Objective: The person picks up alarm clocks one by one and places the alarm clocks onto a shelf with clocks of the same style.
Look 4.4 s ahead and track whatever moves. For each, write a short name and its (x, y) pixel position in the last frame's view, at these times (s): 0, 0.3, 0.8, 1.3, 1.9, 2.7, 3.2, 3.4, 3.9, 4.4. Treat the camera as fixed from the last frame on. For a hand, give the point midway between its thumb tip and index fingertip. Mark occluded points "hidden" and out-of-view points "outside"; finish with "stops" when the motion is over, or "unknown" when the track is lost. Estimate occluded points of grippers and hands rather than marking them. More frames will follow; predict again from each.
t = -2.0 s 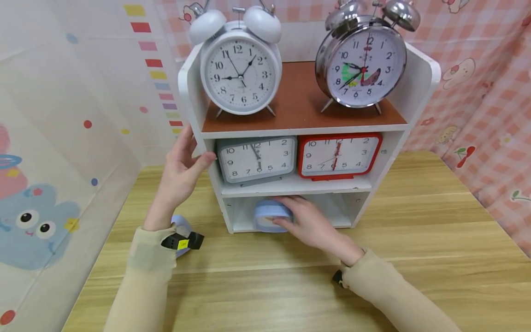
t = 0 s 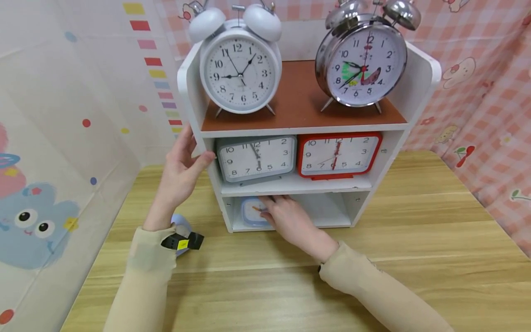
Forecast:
left hand: (210, 136) (210, 135) (211, 135) (211, 135) (210, 135) (209, 138) (196, 144) (188, 151) (170, 171) (168, 185)
right hand: (258, 202) (257, 202) (257, 202) (256, 209) (259, 218) (275, 219) (328, 185) (360, 167) (415, 127) (408, 93)

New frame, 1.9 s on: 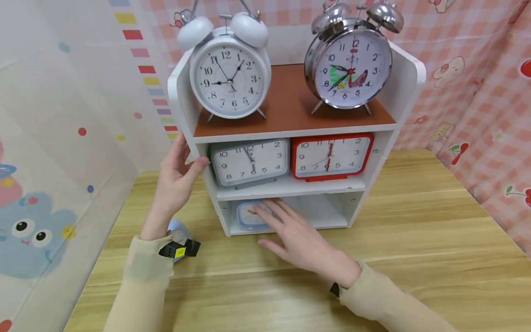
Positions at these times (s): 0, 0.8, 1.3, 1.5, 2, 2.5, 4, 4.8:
left hand: (204, 140) (203, 143) (190, 149) (182, 157) (165, 176) (164, 190) (175, 229) (178, 229)
right hand: (255, 220) (269, 221) (319, 186) (349, 167) (402, 127) (396, 94) (387, 101) (388, 99)

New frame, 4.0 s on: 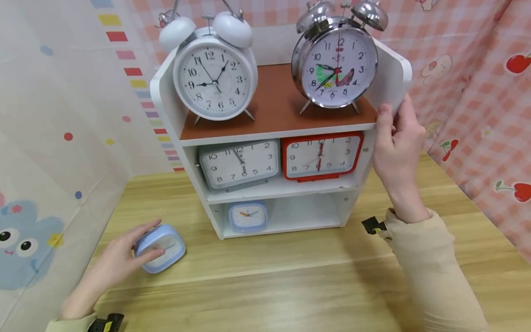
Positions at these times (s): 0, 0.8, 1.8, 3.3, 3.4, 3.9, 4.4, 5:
small light blue alarm clock: (161, 248) (161, 248) (178, 250) (246, 252) (248, 250) (265, 251) (290, 251) (308, 239)
left hand: (167, 233) (169, 234) (187, 236) (253, 241) (256, 241) (273, 242) (297, 242) (313, 231)

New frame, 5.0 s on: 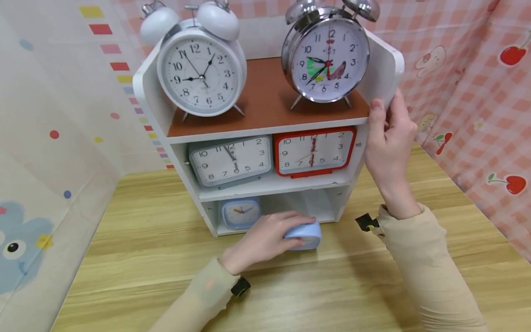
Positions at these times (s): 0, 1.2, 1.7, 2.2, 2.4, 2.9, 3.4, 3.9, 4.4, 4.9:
small light blue alarm clock: (302, 235) (307, 211) (309, 210) stops
left hand: (307, 228) (313, 206) (313, 202) (314, 201) (313, 200) (311, 201) (312, 200) (313, 201) (318, 213) (312, 229)

